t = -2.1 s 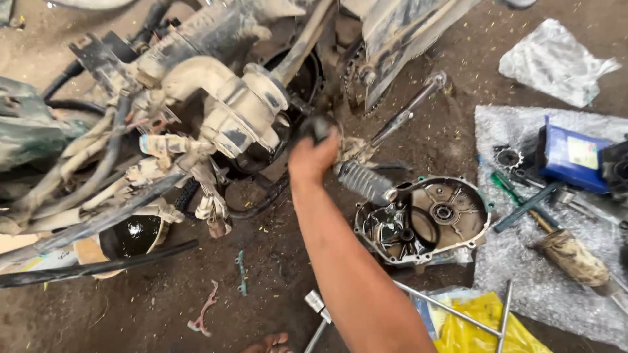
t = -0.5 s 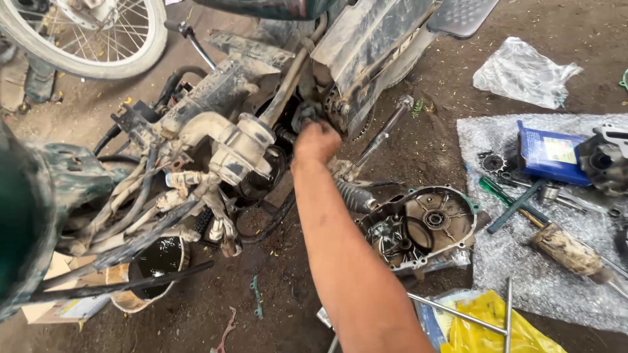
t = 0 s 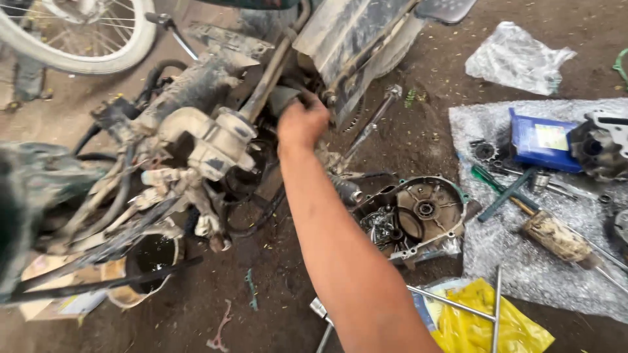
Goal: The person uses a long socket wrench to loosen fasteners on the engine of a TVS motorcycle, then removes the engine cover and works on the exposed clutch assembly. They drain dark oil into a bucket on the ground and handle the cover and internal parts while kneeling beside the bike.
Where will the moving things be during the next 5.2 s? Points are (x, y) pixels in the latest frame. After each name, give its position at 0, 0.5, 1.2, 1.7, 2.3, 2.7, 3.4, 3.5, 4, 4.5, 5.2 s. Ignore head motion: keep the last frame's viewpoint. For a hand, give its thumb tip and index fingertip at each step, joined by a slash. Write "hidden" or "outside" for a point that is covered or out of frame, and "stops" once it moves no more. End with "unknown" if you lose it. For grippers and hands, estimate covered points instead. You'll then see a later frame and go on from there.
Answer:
grey-green cloth rag: (285, 100) (256, 184) outside outside outside outside outside outside outside (460, 338) (460, 338)
right hand: (285, 100)/(287, 91) (266, 204)/(268, 183) (284, 352)/(281, 346) outside outside outside (510, 264)/(484, 259) (560, 218)/(529, 205) (590, 183)/(574, 164) (520, 130)/(525, 103) (449, 195)/(458, 188)

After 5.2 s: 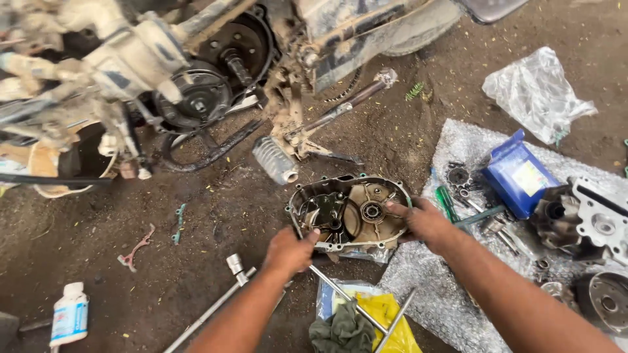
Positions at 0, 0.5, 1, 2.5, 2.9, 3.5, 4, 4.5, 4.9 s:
oval metal engine cover: (350, 213) (361, 206) (333, 242) (348, 253) (350, 255) (355, 252) (342, 263) (320, 284) (313, 280)
left hand: (316, 228)/(291, 233) (316, 235)/(296, 221) (163, 323)/(166, 297) (176, 322)/(182, 295) (177, 321)/(183, 292) (194, 318)/(203, 306) (239, 311)/(250, 299) (181, 290)/(196, 270) (154, 298)/(167, 279)
right hand: (390, 205)/(406, 201) (407, 207)/(406, 193) (375, 227)/(372, 220) (372, 235)/(368, 213) (373, 238)/(369, 212) (379, 238)/(381, 221) (364, 257)/(365, 239) (349, 273)/(348, 257) (348, 274)/(347, 252)

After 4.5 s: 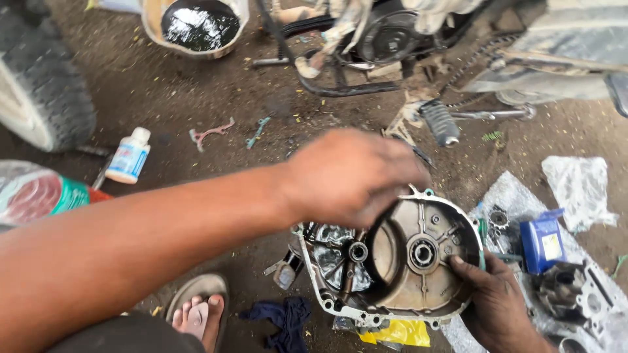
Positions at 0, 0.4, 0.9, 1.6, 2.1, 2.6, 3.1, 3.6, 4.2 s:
oval metal engine cover: (391, 257) (396, 251) (394, 249) (390, 245) (385, 250) (383, 245) (383, 253) stops
left hand: (393, 198)/(420, 188) (404, 192)/(430, 183) (372, 218)/(404, 213) (356, 224)/(353, 220) (348, 234)/(347, 230) (351, 234)/(351, 228) (349, 232)/(355, 220) (353, 234)/(363, 221) (356, 230)/(370, 221)
right hand: (458, 260)/(453, 246) (467, 260)/(464, 242) (466, 261)/(462, 244) (458, 263)/(453, 246) (454, 266)/(450, 250) (450, 265)/(447, 250) (449, 269)/(443, 253) stops

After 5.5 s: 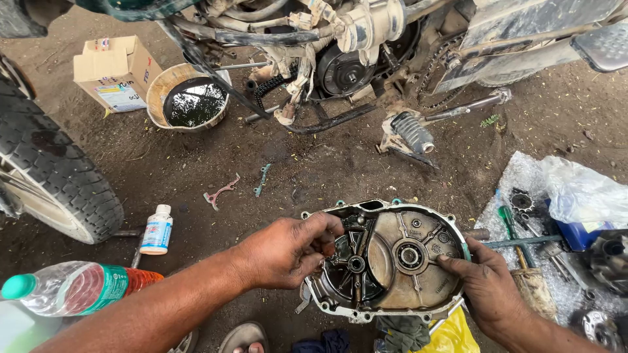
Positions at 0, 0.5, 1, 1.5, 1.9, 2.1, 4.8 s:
oval metal engine cover: (385, 261) (385, 261) (387, 260) (387, 260) (369, 258) (368, 262) (488, 257)
stained cream plastic oil bucket: (188, 98) (188, 98) (188, 98) (188, 98) (188, 98) (188, 98) (250, 196)
left hand: (319, 261)/(340, 233) (325, 257)/(347, 216) (326, 264)/(351, 227) (316, 221)/(321, 194) (253, 177)/(249, 158) (243, 183)/(244, 173) (241, 232)/(244, 243)
right hand: (444, 258)/(438, 245) (443, 259)/(438, 247) (449, 258)/(445, 242) (450, 253)/(444, 240) (437, 248)/(433, 237) (436, 249)/(439, 238) (553, 271)/(554, 259)

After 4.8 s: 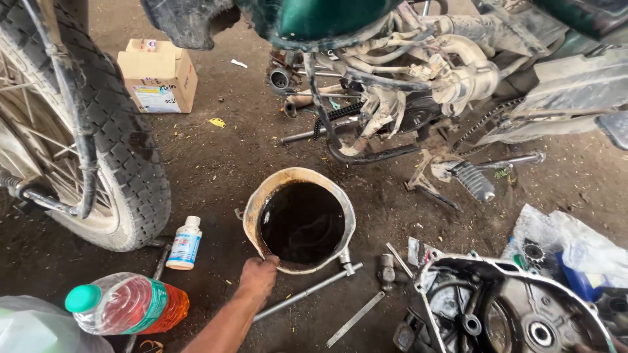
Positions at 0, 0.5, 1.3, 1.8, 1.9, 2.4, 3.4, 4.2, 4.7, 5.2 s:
oval metal engine cover: (505, 312) (455, 285) (416, 288) (404, 296) (409, 296) (411, 295) (337, 212) (352, 211) (390, 207) (355, 209)
left hand: (275, 255)/(275, 267) (276, 254)/(268, 274) (301, 289)/(301, 303) (349, 329)/(325, 295) (347, 316)/(331, 279) (331, 335)/(311, 294) (259, 245)/(265, 226) (256, 207)/(263, 174) (204, 185)/(208, 161) (165, 197)/(164, 176)
right hand: (571, 333)/(569, 321) (527, 296)/(523, 284) (472, 284)/(467, 274) (455, 285)/(443, 282) (454, 287)/(446, 281) (454, 272)/(454, 263) (398, 205)/(394, 198) (437, 194)/(430, 175) (532, 192)/(530, 155) (461, 224)/(479, 173)

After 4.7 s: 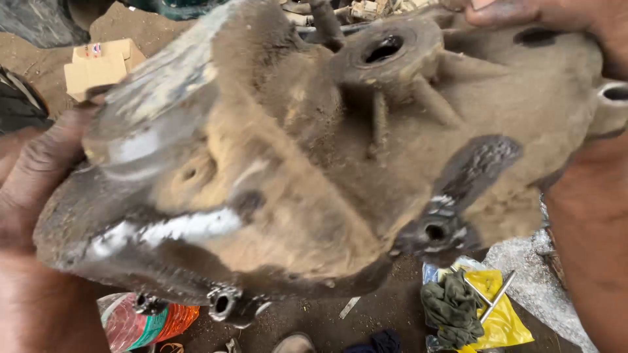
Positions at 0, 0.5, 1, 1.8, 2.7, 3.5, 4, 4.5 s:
oval metal engine cover: (314, 157) (299, 169) (308, 170) (293, 200) (503, 218) (516, 230) (480, 221) (452, 215)
left hand: (127, 181)/(118, 154) (110, 202)/(101, 181) (133, 181)/(138, 179) (216, 256)/(217, 206) unknown
right hand: (447, 100)/(435, 56) (397, 157)/(390, 93) (450, 132)/(448, 79) (391, 169)/(388, 154) (548, 251)/(546, 245) (552, 265)/(546, 259) (510, 263)/(500, 260) (470, 284)/(455, 289)

